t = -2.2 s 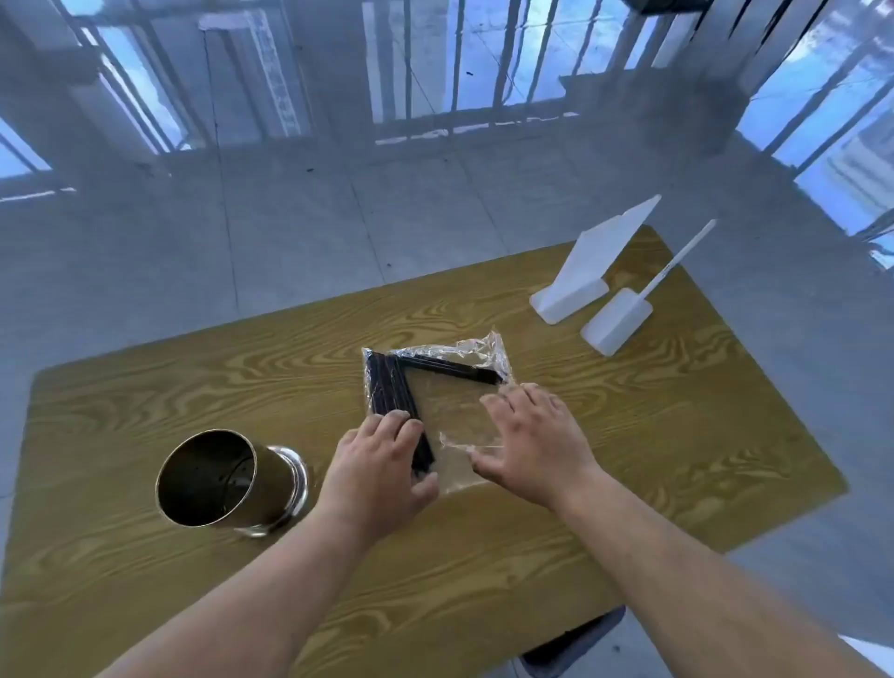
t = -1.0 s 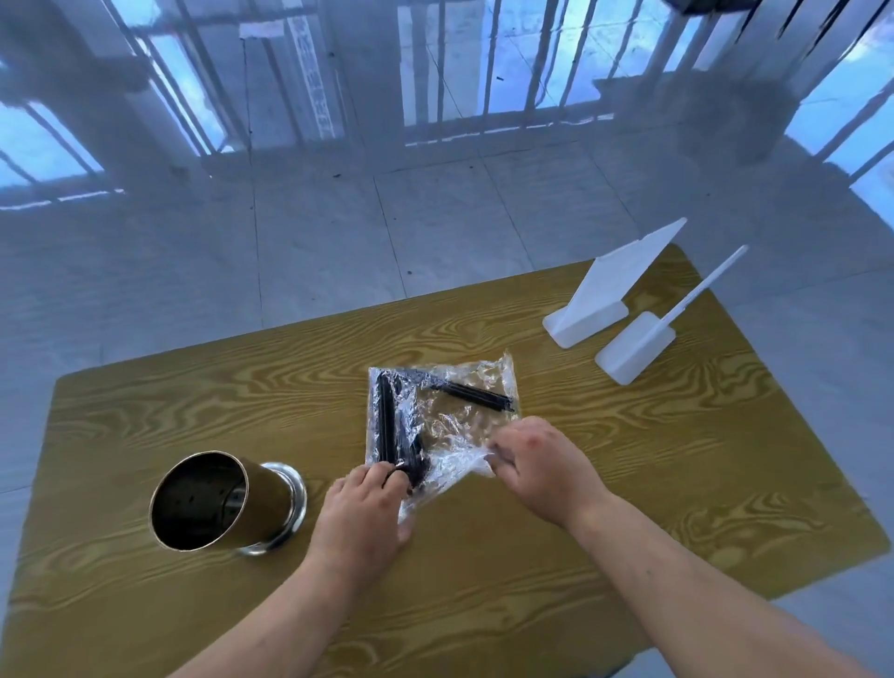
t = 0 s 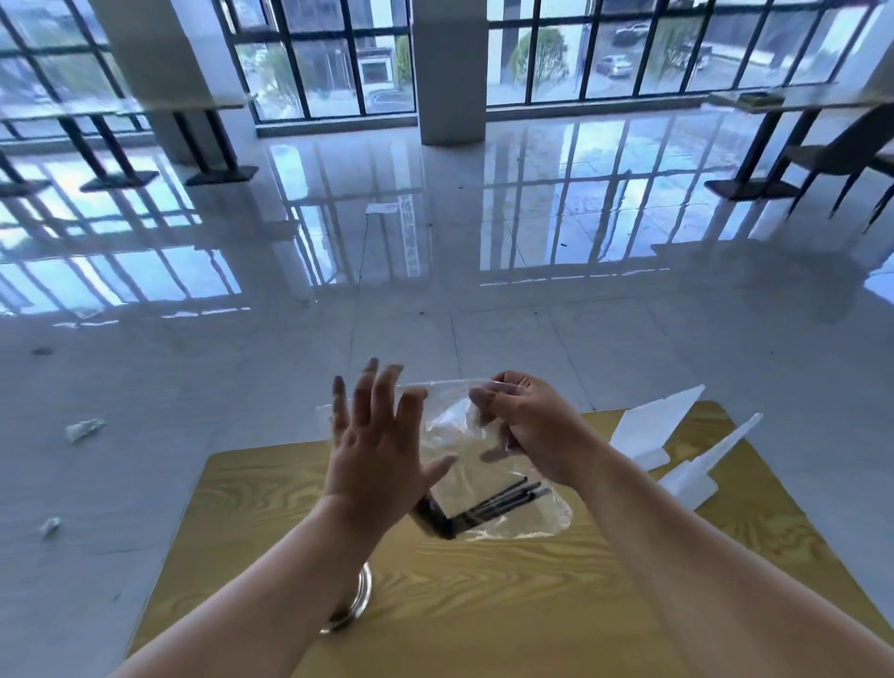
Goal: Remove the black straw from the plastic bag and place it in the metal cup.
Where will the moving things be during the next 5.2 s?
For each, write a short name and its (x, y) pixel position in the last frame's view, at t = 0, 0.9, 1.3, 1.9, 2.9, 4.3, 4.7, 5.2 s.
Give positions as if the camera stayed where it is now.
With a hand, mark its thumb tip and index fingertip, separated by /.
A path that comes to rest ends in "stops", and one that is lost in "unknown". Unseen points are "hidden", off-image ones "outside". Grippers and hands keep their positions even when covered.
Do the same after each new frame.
clear plastic bag: (461, 459) (369, 408) (335, 393) (256, 395) (272, 346) (322, 329) (303, 343) (323, 364)
large bunch of black straws: (444, 517) (349, 474) (323, 470) (295, 496) (329, 420) (330, 401) (298, 427) (336, 446)
left hand: (448, 465)/(413, 401) (359, 325)/(357, 333) (326, 279)/(336, 298) (102, 292)/(125, 307) (84, 297)/(28, 297) (156, 279)/(149, 297) (86, 283)/(93, 305) (145, 364)/(141, 379)
right hand: (469, 391)/(476, 401) (453, 398)/(478, 411) (441, 406)/(445, 408) (387, 358)/(372, 369) (433, 239)/(400, 259) (452, 243)/(426, 260) (463, 254)/(440, 273) (448, 267)/(428, 285)

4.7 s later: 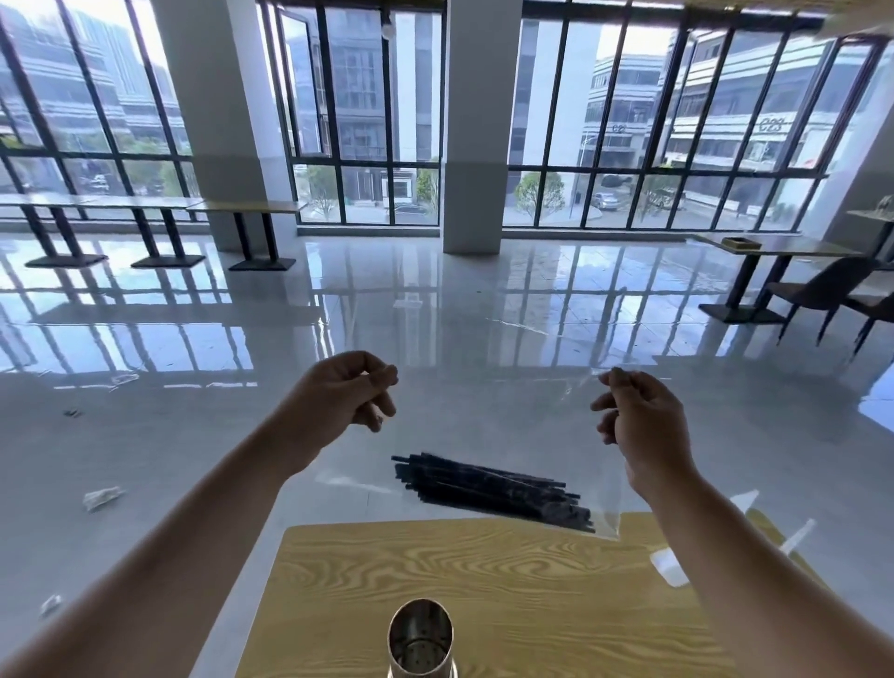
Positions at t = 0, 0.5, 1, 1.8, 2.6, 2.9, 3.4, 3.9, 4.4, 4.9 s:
clear plastic bag: (492, 426) (501, 445) (520, 520) (522, 564) (472, 534) (467, 527) (447, 521) (446, 509) (442, 496) (429, 526)
large bunch of black straws: (493, 492) (517, 510) (545, 585) (554, 634) (459, 619) (442, 623) (427, 625) stops
left hand: (388, 375)/(388, 390) (383, 433)/(381, 444) (415, 518)/(411, 529) (414, 592)/(415, 606) (380, 601)/(384, 613) (379, 605)/(384, 614) (381, 604)/(387, 614) (376, 596)/(382, 606) (366, 593)/(372, 604) (364, 611)/(372, 622)
right hand: (616, 372)/(600, 383) (613, 381)/(599, 392) (628, 457)/(614, 468) (601, 495)/(591, 507) (501, 449)/(503, 469) (485, 443)/(491, 463) (443, 433)/(452, 451) (441, 421)/(451, 439) (435, 408)/(446, 425) (408, 432)/(420, 449)

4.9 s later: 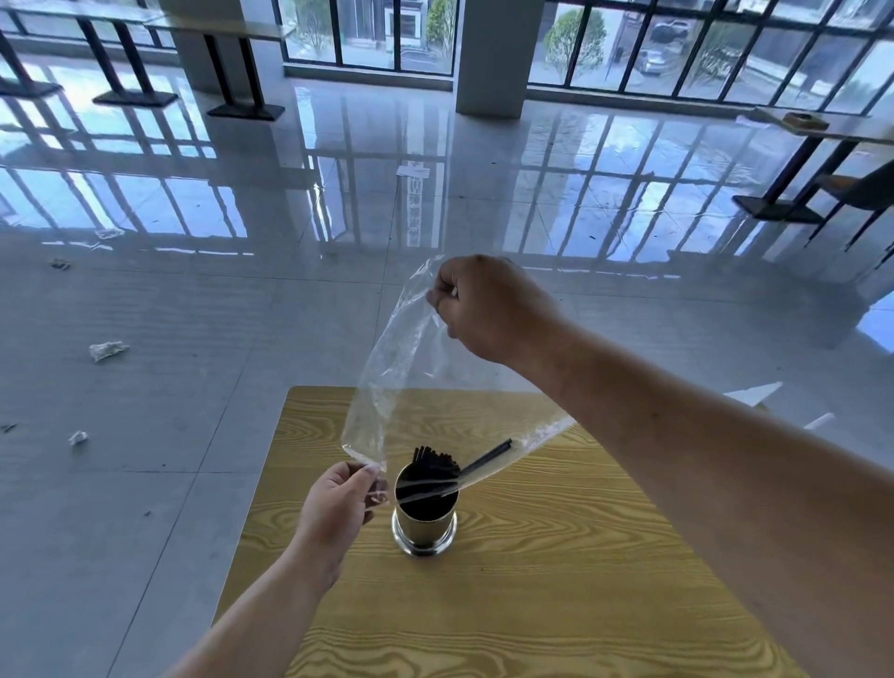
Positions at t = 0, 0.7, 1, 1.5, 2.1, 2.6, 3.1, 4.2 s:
clear plastic bag: (447, 391) (461, 356) (465, 355) (466, 359) (452, 394) (458, 388) (468, 391) (518, 331)
left hand: (374, 466)/(382, 476) (379, 446)/(386, 462) (393, 447)/(396, 458) (372, 452)/(379, 457) (372, 470)/(380, 481) (418, 473)/(425, 463) (462, 488)/(460, 477) (446, 454)/(434, 427)
right hand: (432, 284)/(444, 306) (444, 239)/(459, 261) (447, 238)/(462, 263) (459, 225)/(473, 252) (464, 277)/(476, 294) (479, 271)/(489, 292) (485, 293)/(491, 310) (573, 192)/(570, 218)

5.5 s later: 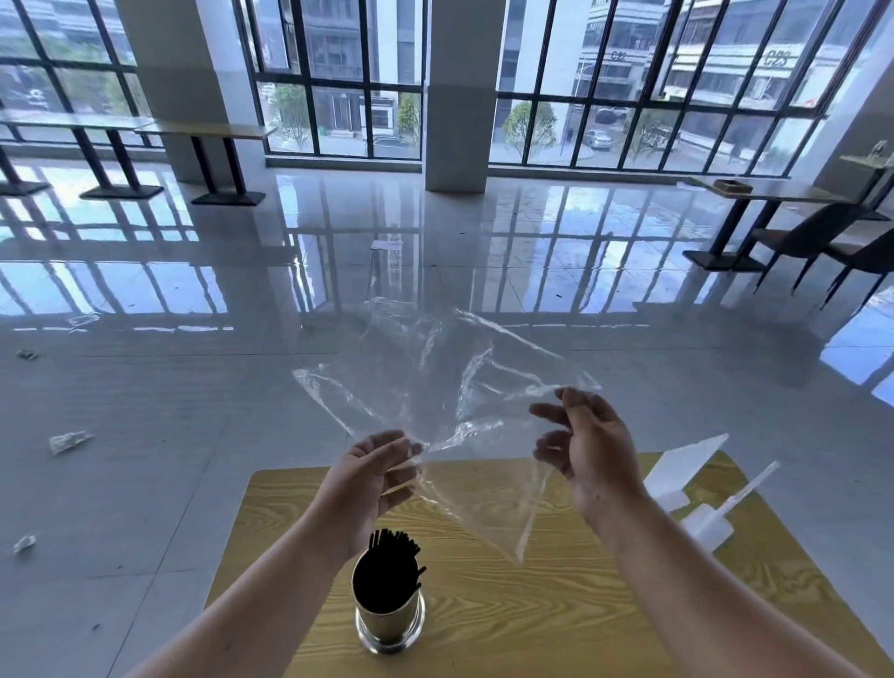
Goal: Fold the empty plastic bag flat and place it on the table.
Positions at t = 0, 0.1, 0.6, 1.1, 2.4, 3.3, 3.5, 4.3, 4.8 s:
clear plastic bag: (450, 417) (449, 425) (446, 386) (436, 402) (505, 440) (583, 513) (593, 528) (575, 589) (570, 585)
left hand: (410, 445)/(408, 436) (403, 441)/(398, 434) (390, 390)/(394, 387) (402, 384)/(413, 382) (396, 410)/(416, 403) (506, 461)/(515, 433) (530, 486)/(531, 460) (521, 564)/(505, 532) (573, 586)/(551, 543)
right hand: (566, 392)/(551, 396) (556, 424)/(545, 424) (547, 490)/(549, 500) (532, 417)/(550, 388) (586, 419)/(572, 406) (648, 509)/(647, 503) (659, 524)/(653, 519) (630, 574)/(640, 572) (571, 584)/(573, 539)

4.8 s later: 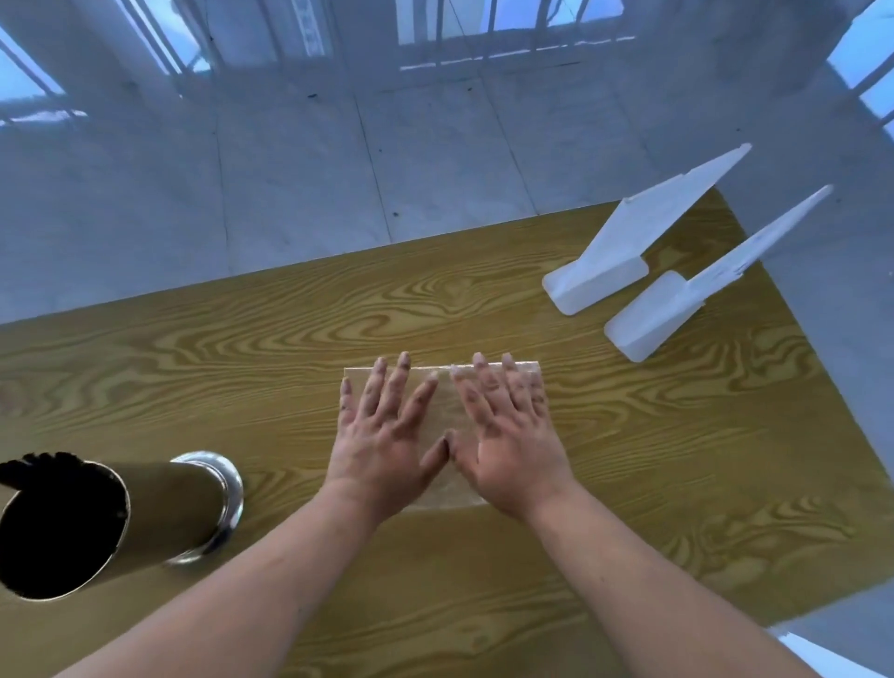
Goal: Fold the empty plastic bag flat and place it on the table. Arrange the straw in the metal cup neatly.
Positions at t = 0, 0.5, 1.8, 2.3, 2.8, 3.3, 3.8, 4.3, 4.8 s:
left hand: (453, 432)/(429, 371) (448, 433)/(431, 375) (445, 432)/(431, 381) (446, 433)/(432, 380) (449, 429)/(435, 375) (377, 444)/(362, 372) (195, 461)/(190, 399) (21, 513)/(13, 421) (13, 532)/outside
right hand: (450, 431)/(458, 364) (456, 426)/(461, 372) (459, 425)/(460, 377) (458, 425)/(459, 377) (456, 426)/(456, 374) (421, 423)/(433, 358) (258, 475)/(271, 414) (91, 527)/(140, 437) (8, 565)/(79, 443)

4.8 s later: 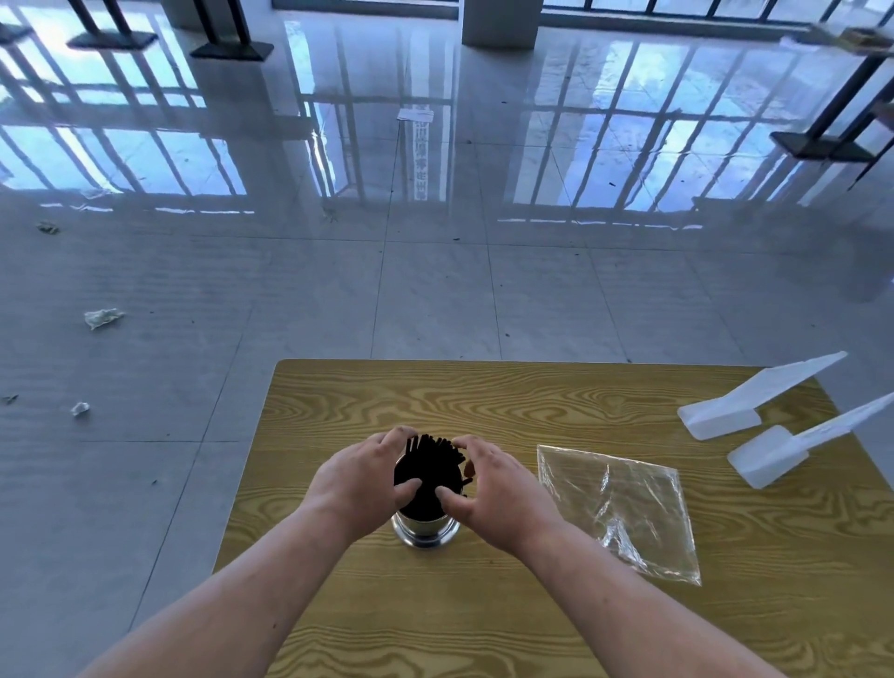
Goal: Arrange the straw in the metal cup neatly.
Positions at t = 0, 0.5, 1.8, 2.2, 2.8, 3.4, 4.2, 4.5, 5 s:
small bunch of black straws: hidden hidden (390, 434) (400, 376) (463, 422) hidden hidden hidden hidden
small bunch of black straws: hidden hidden hidden hidden hidden hidden (424, 431) (404, 395) (457, 399)
left hand: (419, 475)/(413, 425) (419, 465)/(416, 434) (399, 411)/(392, 399) (358, 353)/(353, 347) (399, 450)/(385, 438) (444, 453)/(446, 423) (435, 405)/(427, 402) (398, 349)/(386, 348) (384, 391)/(386, 391)
right hand: (436, 488)/(453, 436) (433, 474)/(439, 446) (464, 465)/(457, 468) (432, 456)/(427, 453) (474, 379)/(464, 409) (457, 458)/(457, 457) (469, 453)/(461, 463) (466, 457)/(457, 469) (466, 369)/(437, 388)

